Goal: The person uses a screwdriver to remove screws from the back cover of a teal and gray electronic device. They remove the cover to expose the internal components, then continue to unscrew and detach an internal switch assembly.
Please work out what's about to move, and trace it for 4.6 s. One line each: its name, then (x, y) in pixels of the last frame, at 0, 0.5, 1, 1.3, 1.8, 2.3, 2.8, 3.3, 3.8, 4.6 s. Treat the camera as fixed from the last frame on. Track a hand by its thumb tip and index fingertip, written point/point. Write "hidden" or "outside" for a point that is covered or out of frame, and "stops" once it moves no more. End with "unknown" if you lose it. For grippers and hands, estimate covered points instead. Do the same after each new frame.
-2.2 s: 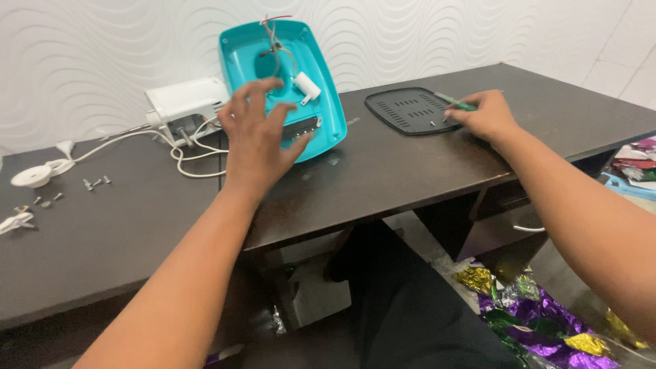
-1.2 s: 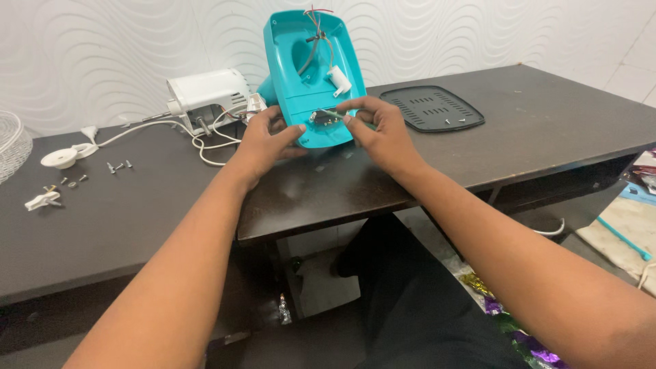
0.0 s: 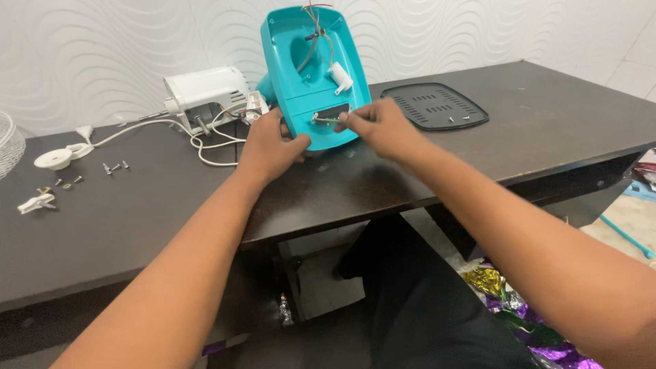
black switch assembly: (331, 115) (328, 118) (330, 120) (329, 120) (323, 121) (316, 122) stops
right hand: (342, 120)/(342, 133) (338, 120)/(334, 114) (343, 115)/(337, 137) (339, 115)/(334, 136) (332, 124)/(332, 119) (320, 127)/(335, 121) (331, 128)/(325, 121) (323, 124)/(334, 118) (332, 125)/(329, 118) (326, 121)/(339, 120)

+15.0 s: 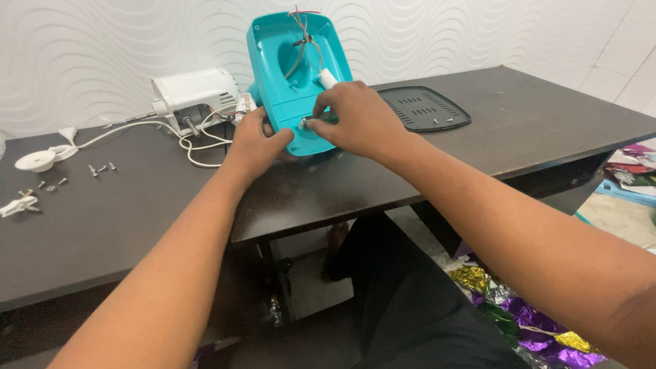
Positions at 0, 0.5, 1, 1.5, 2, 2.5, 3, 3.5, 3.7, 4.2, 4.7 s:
green-handled screwdriver: (321, 118) (332, 112) (314, 115) (432, 87) (456, 103) (436, 102) (327, 119) (332, 117) (344, 103) (360, 93) (339, 118)
black switch assembly: (309, 122) (314, 121) (311, 121) (321, 120) (321, 117) (321, 118) (322, 120) (322, 108) (333, 94) (347, 86) (325, 128)
small silver screw: (301, 124) (302, 122) (300, 126) (388, 119) (443, 115) (445, 116) stops
left hand: (289, 132)/(290, 116) (289, 133)/(289, 117) (289, 133)/(289, 115) (290, 132)/(289, 117) (287, 132)/(287, 117) (288, 132)/(288, 117) (289, 131)/(286, 118) (284, 131)/(285, 116) (285, 130)/(285, 114) (274, 122)/(252, 91) (271, 108)/(246, 86)
right hand: (312, 128)/(322, 120) (323, 120)/(331, 124) (304, 130)/(306, 122) (413, 96)/(413, 94) (448, 116)/(447, 114) (414, 104)/(416, 103) (321, 134)/(313, 114) (324, 121)/(314, 98) (329, 106)/(328, 86) (337, 97)/(342, 76) (324, 145)/(322, 117)

